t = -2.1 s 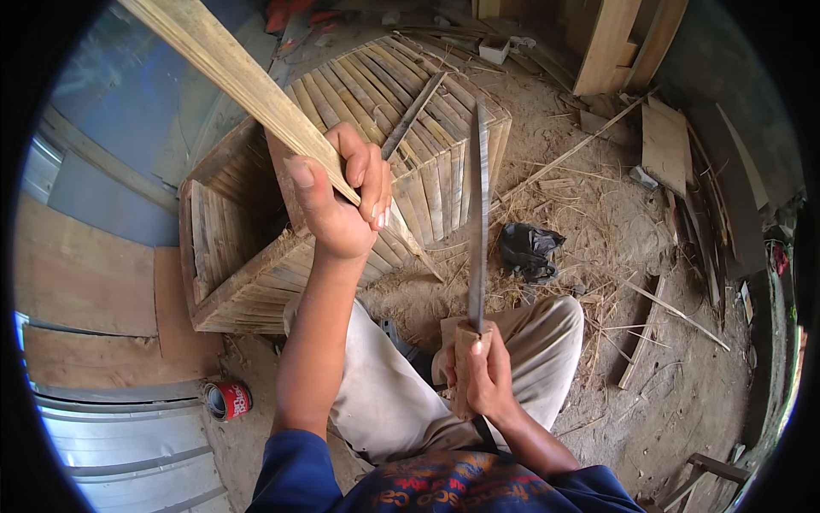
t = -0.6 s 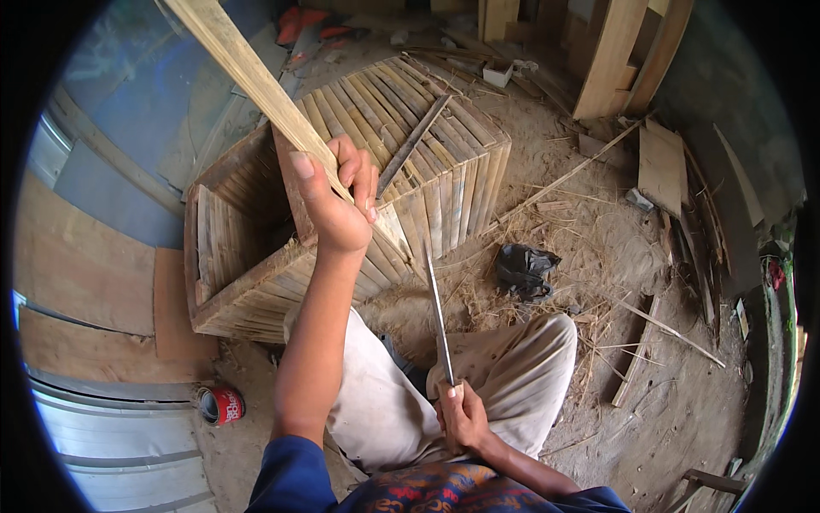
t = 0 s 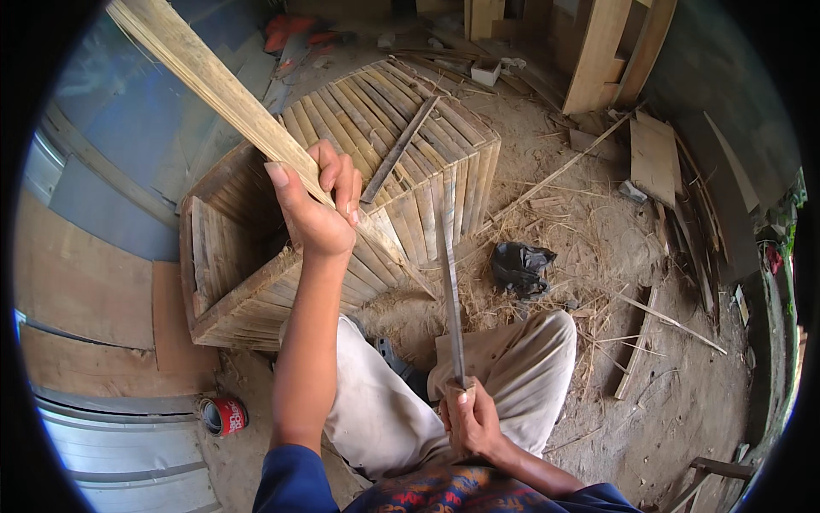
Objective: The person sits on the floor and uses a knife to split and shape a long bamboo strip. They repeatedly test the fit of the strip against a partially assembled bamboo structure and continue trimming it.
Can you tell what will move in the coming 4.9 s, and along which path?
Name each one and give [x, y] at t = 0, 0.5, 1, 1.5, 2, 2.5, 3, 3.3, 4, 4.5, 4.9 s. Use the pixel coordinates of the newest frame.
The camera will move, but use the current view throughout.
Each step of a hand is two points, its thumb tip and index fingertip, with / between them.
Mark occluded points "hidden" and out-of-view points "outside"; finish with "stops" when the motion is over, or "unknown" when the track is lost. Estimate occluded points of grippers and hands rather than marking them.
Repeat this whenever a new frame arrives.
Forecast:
long bamboo strip: [275, 144] [271, 134] [276, 135] [284, 137] [287, 127] [279, 140] [285, 156] [253, 105] [261, 152] [254, 166] [334, 229]
long knife with wooden handle: [454, 314] [435, 342] [432, 328] [437, 333] [435, 328] [538, 292] [510, 288] [433, 321] [467, 283] [427, 286] [395, 308]
left hand: [252, 164]/[326, 188] [252, 164]/[322, 186] [253, 167]/[330, 185] [265, 179]/[341, 196] [278, 182]/[347, 196] [189, 117]/[297, 146] [184, 127]/[298, 156] [187, 121]/[300, 154] [176, 161]/[298, 175] [154, 166]/[279, 175] [131, 182]/[268, 176]
right hand: [461, 391]/[449, 396] [447, 399]/[447, 405] [444, 380]/[444, 390] [447, 380]/[443, 388] [444, 375]/[441, 381] [484, 403]/[464, 380] [475, 395]/[461, 390] [440, 367]/[440, 376] [459, 378]/[450, 376] [443, 372]/[444, 374] [424, 375]/[433, 375]

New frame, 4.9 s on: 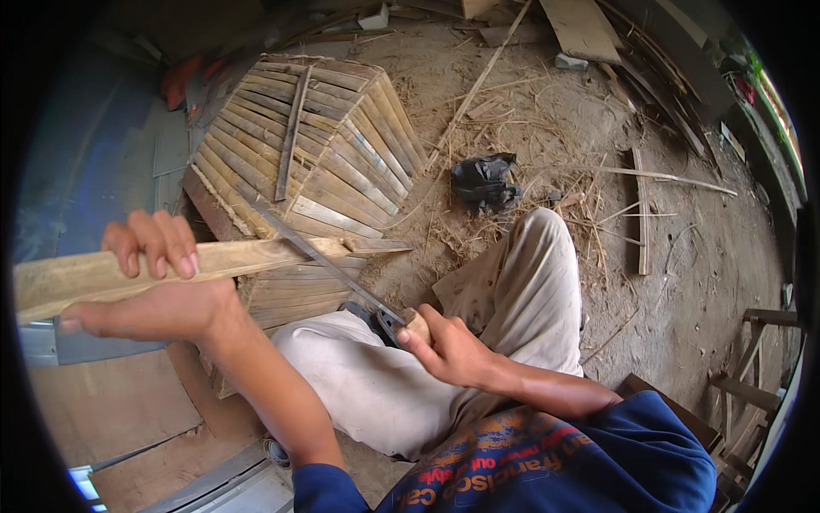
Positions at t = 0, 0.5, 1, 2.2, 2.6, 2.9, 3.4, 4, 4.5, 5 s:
long bamboo strip: [205, 262] [211, 274] [216, 283] [207, 300] [143, 261] [147, 235] [151, 259] [262, 369] [271, 374] [240, 383]
long knife with wooden handle: [352, 285] [322, 301] [421, 258] [400, 296] [408, 298] [486, 190] [422, 250] [332, 320] [386, 291] [408, 290]
left hand: [60, 327]/[135, 256] [65, 359]/[128, 271] [73, 372]/[128, 297] [94, 416]/[139, 328] [64, 294]/[138, 250] [67, 252]/[146, 220] [79, 276]/[147, 245] [187, 467]/[217, 415] [195, 478]/[221, 430] [204, 413]/[247, 377]
right hand: [407, 338]/[422, 332] [396, 350]/[410, 337] [436, 299]/[445, 314] [412, 328]/[424, 337] [432, 339]/[441, 351] [472, 341]/[451, 320] [453, 321]/[453, 326] [386, 341]/[398, 335] [411, 326]/[423, 323] [415, 322]/[426, 315]

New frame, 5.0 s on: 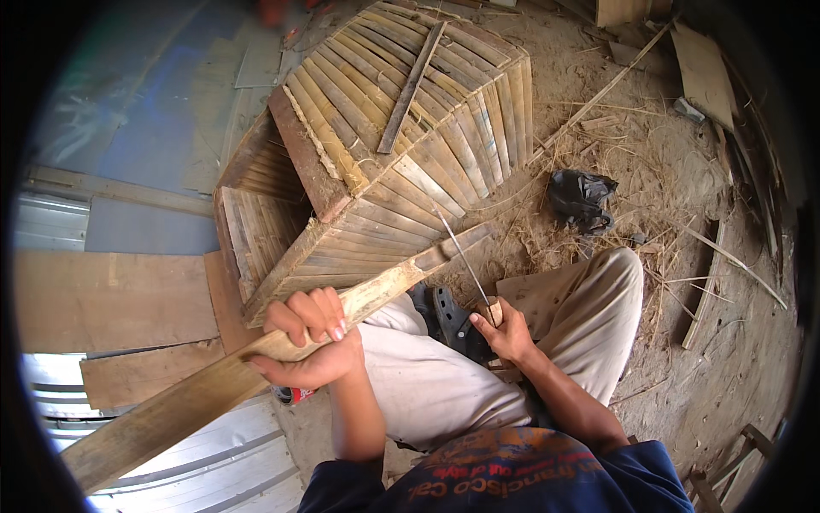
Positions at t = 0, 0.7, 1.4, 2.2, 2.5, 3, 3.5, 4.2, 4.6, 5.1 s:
long bamboo strip: [288, 344] [303, 293] [311, 261] [270, 152] [311, 101] [353, 100] [239, 97] [269, 191] [296, 201] [311, 182]
long knife with wooden handle: [477, 282] [491, 267] [511, 249] [503, 254] [508, 253] [508, 254] [476, 261] [429, 297] [384, 293] [463, 295]
left hand: [238, 367]/[298, 339] [180, 344]/[235, 338] [209, 292]/[248, 302] [284, 151]/[318, 155] [340, 110]/[351, 115] [393, 140]/[416, 154] [228, 119]/[284, 124] [214, 165]/[230, 163] [302, 174]/[291, 181] [292, 161]/[301, 162]
right hand: [472, 316]/[484, 312] [487, 306]/[498, 306] [502, 295]/[508, 291] [496, 296]/[503, 302] [501, 293]/[506, 300] [499, 285]/[506, 294] [482, 309]/[494, 295] [444, 347]/[456, 329] [400, 366]/[409, 348] [457, 341]/[465, 342]

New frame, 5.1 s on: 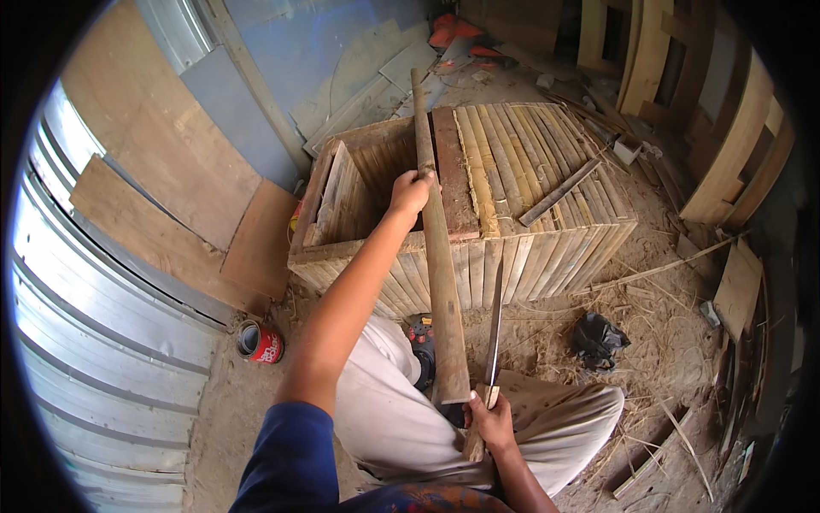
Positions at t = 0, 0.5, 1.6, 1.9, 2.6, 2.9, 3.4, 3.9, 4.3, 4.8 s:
long bamboo strip: [432, 199] [417, 196] [425, 208] [430, 228] [433, 232] [436, 234] [433, 234] [422, 203] [423, 197] [418, 171]
long knife with wooden handle: [493, 359] [514, 362] [500, 359] stops
left hand: [433, 172]/[434, 178] [419, 169]/[410, 175] [437, 213]/[411, 209] [450, 239]/[414, 224] [454, 328]/[471, 323] [454, 330]/[472, 342] [432, 330]/[461, 339] [430, 254]/[414, 256] [425, 247]/[398, 231] [422, 200]/[408, 201]
right hand: [469, 392]/[471, 397] [493, 385]/[492, 397] [482, 381]/[481, 392] [482, 381]/[481, 390] [494, 380]/[488, 396] [495, 380]/[488, 396] [495, 380]/[488, 391] [489, 379]/[483, 392] stops

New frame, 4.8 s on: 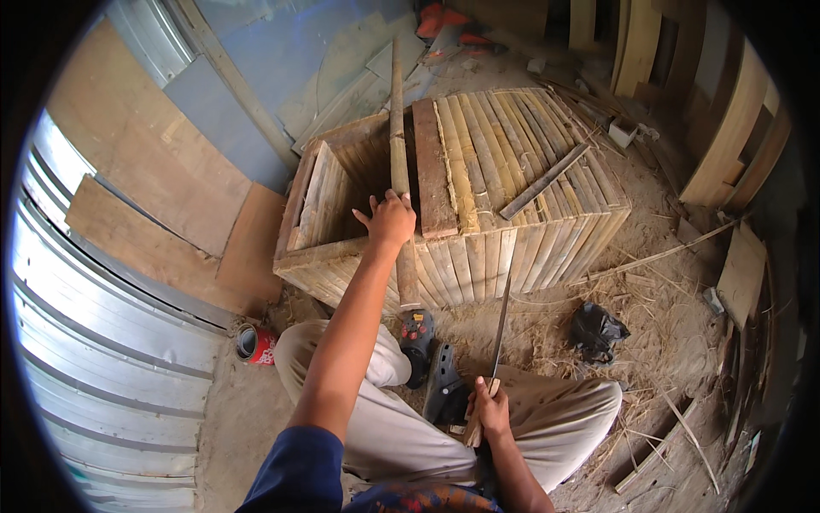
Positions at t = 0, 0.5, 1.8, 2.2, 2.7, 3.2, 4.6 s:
long bamboo strip: [398, 167] [399, 143] [407, 134] stops
left hand: [404, 197]/[390, 198] [403, 161]/[395, 165] [418, 153]/[415, 169] [419, 154]/[418, 172] [419, 154]/[418, 175] [419, 155]/[418, 176] [419, 171]/[411, 186]

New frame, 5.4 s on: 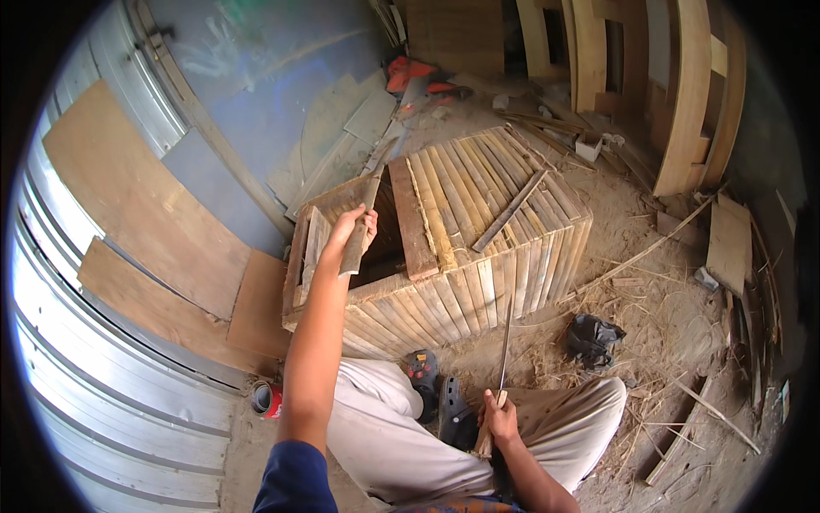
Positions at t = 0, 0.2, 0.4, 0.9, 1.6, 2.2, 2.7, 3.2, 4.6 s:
long bamboo strip: [372, 186] [371, 195] [380, 211] [369, 163] [277, 163] [361, 233] [381, 271] [379, 275] [385, 284]
left hand: [363, 202]/[372, 209] [366, 207]/[375, 214] [390, 226]/[393, 232] [401, 227]/[397, 223] [302, 227]/[317, 219] [371, 341]/[382, 345] [393, 378]/[400, 379] [367, 388]/[373, 382] [394, 395]/[384, 400]

